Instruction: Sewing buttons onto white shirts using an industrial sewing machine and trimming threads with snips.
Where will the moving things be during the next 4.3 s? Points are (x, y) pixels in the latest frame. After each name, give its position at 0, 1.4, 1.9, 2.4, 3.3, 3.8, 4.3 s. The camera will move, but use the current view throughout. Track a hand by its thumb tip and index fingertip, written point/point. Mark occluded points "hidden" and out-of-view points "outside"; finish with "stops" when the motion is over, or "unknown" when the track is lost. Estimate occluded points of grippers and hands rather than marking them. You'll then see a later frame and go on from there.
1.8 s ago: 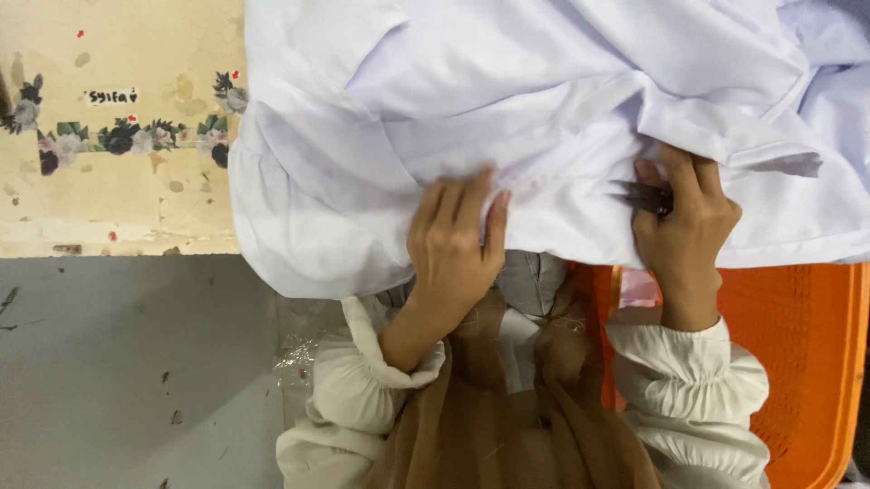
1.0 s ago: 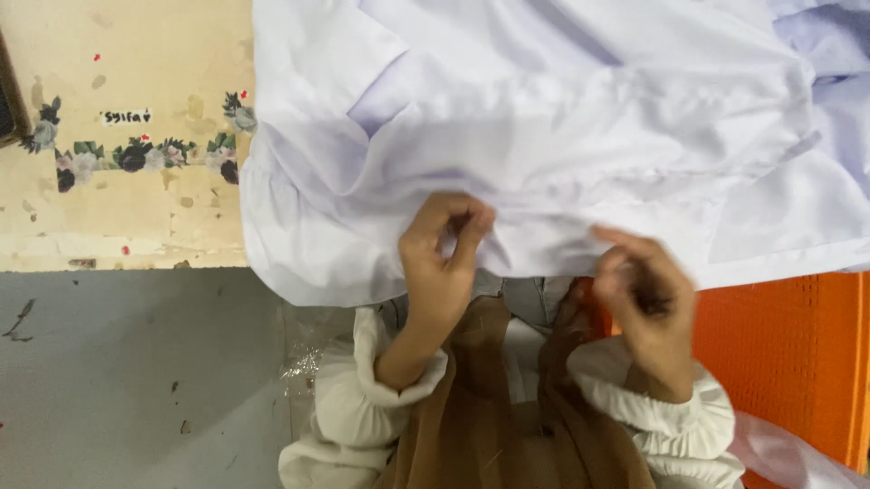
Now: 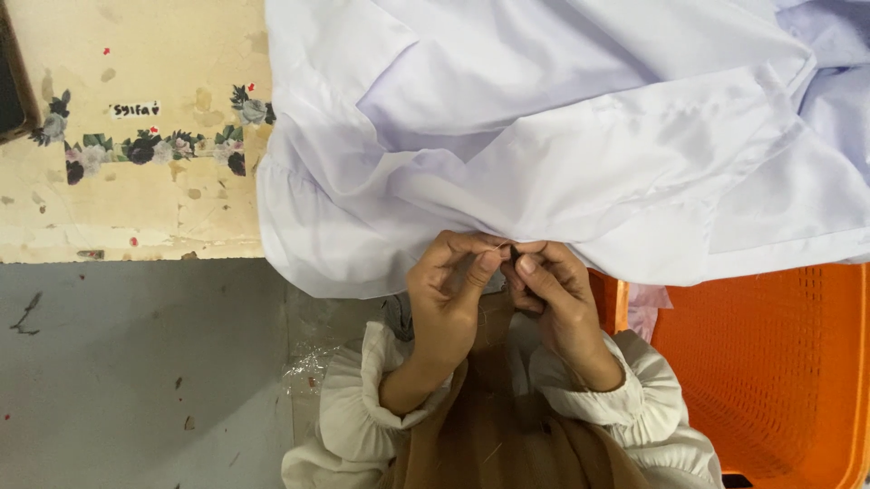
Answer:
white shirt: (546, 129) (533, 128) (528, 119) (540, 126) (525, 122) (528, 191) (488, 190)
black thread snips: (519, 265) (530, 274) (818, 168) (747, 208) (649, 263) (673, 287) (830, 227)
left hand: (497, 251)/(496, 250) (508, 286)/(511, 282) (406, 210)/(372, 176) (324, 144)/(308, 114) (403, 146)/(399, 119) (404, 216)/(395, 228) (73, 90)/(81, 122)
right hand: (528, 263)/(507, 257) (522, 274)/(506, 262) (771, 136)/(794, 127) outside (640, 243)/(613, 247) (589, 249)/(601, 181) (744, 241)/(739, 239)

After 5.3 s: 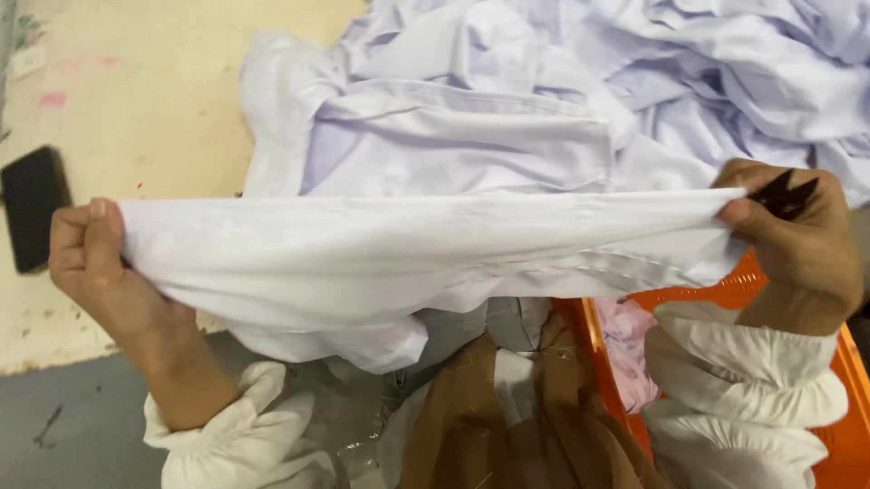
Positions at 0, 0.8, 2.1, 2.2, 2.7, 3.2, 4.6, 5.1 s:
white shirt: (435, 204) (434, 203) (436, 206) (436, 206) (433, 202) (434, 202) (426, 206) (465, 162)
black thread snips: (786, 197) (654, 264) (571, 267) (572, 268) (670, 289) (592, 277) (629, 314) (637, 275)
left hand: (106, 203)/(105, 236) (507, 285)/(500, 215) (526, 269)/(539, 273) (526, 269)/(535, 276) (533, 289)/(527, 301) (532, 331)/(536, 318) (550, 320)/(547, 327) (220, 173)/(226, 160)
right hand: (725, 208)/(728, 204) (595, 291)/(564, 253) (562, 272)/(571, 253) (565, 264)/(572, 262) (675, 328)/(621, 294) (573, 278)/(585, 264) (586, 333)/(601, 293) unknown

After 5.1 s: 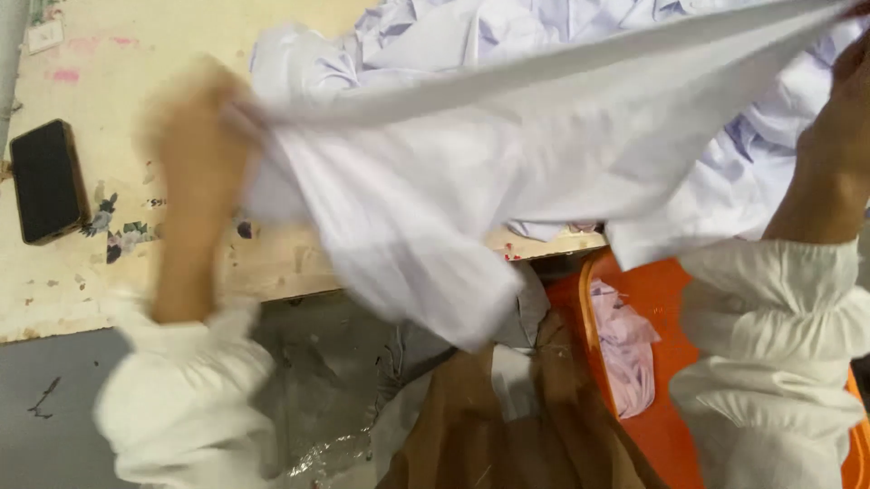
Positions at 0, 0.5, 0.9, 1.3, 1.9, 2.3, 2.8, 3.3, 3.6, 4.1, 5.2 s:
white shirt: (476, 149) (404, 142) (410, 175) (402, 178) (396, 187) (398, 181) (408, 191) (406, 196) (402, 213) (411, 222) (387, 232)
black thread snips: (641, 260) (648, 235) (647, 294) (624, 287) (656, 289) (590, 280) (580, 312) (606, 302) (601, 297) (565, 293) (440, 376)
left hand: (237, 145)/(244, 133) (337, 263)/(351, 242) (540, 263)/(537, 275) (541, 287)/(540, 264) (538, 283)/(536, 261) (506, 275)/(517, 258) (446, 270)/(464, 266) (339, 278)/(354, 281) (275, 295)/(284, 281) (288, 316)/(305, 315) (262, 333)/(237, 320)

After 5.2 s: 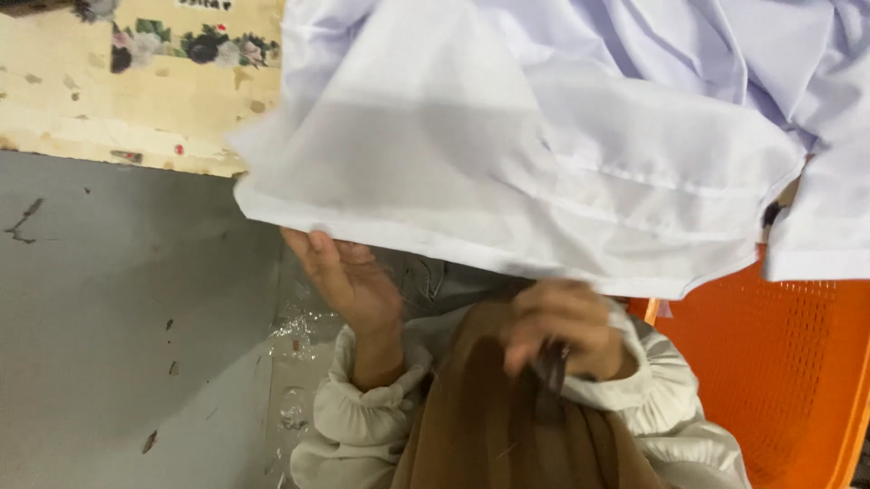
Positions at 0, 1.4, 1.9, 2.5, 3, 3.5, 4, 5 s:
white shirt: (503, 149) (498, 164) (494, 164) (503, 162) (499, 162) (502, 167) (501, 163) (510, 168)
black thread snips: (551, 369) (602, 275) (577, 271) (595, 274) (602, 299) (614, 320) (606, 289) (590, 301)
left hand: (321, 241)/(282, 208) (509, 292)/(490, 312) (519, 304)/(508, 258) (516, 314)/(500, 258) (517, 318)/(498, 260) (512, 316)/(497, 260) (506, 315)/(496, 268) (521, 321)/(514, 272)
right hand: (516, 370)/(513, 342) (592, 284)/(603, 261) (571, 279)/(576, 262) (565, 303)/(584, 248) (587, 298)/(595, 271) (579, 317)/(571, 290) (585, 300)/(615, 273) (570, 297)/(580, 292)

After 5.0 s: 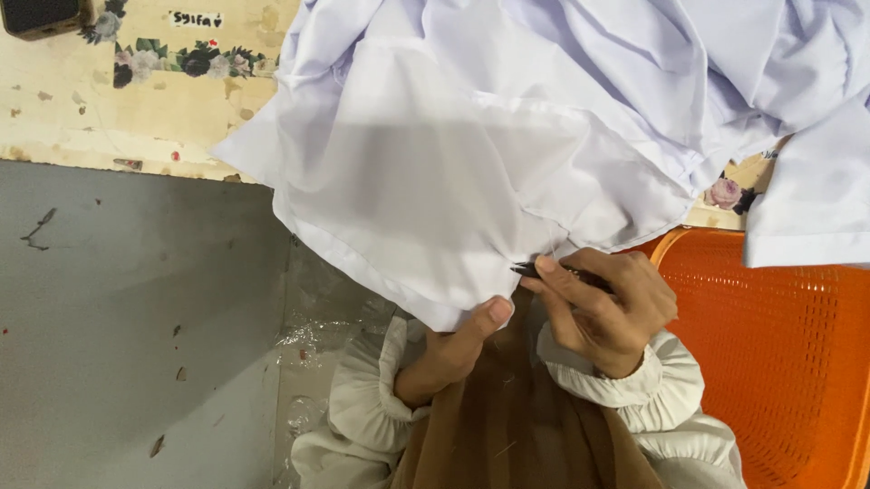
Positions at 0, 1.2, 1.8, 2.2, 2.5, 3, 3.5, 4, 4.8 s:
white shirt: (483, 156) (478, 160) (478, 163) (473, 156) (475, 140) (473, 139) (478, 142) (475, 140) (482, 139)
black thread snips: (551, 273) (569, 270) (575, 268) (570, 252) (561, 284) (553, 230) (544, 239) (546, 242) (534, 251)
left hand: (499, 304)/(491, 257) (489, 314)/(483, 268) (473, 319)/(481, 257) (474, 284)/(472, 232) (481, 258)/(466, 227) (475, 269)/(468, 225) (474, 275)/(472, 224) (473, 275)/(470, 215) (494, 285)/(480, 232)
right hand: (532, 271)/(541, 265) (547, 283)/(568, 265) (548, 269)/(594, 230) (528, 250)/(543, 232) (507, 281)/(499, 273) (535, 251)/(556, 210) (529, 248)/(532, 229) (531, 246)/(529, 240) (546, 254)/(526, 252)

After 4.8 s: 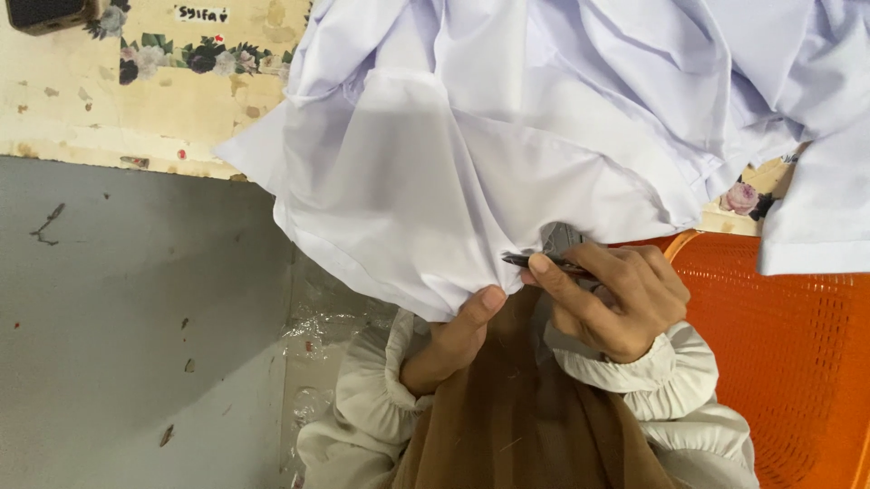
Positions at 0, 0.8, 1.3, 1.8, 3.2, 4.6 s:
white shirt: (492, 143) (493, 155) (531, 161) (525, 123) (524, 146) (542, 149)
black thread snips: (544, 262) (692, 281) (831, 302) (683, 169) (561, 318) (641, 264)
left hand: (501, 292)/(488, 238) (432, 262)/(444, 225) (496, 353)/(499, 345) (430, 201)/(414, 203) (508, 275)/(463, 230) (537, 298)/(484, 262)
right hand: (556, 266)/(535, 263) (691, 257)/(711, 234) (804, 242)/(819, 226) (670, 149)/(673, 146) (541, 278)/(542, 273) (642, 315)/(625, 205)

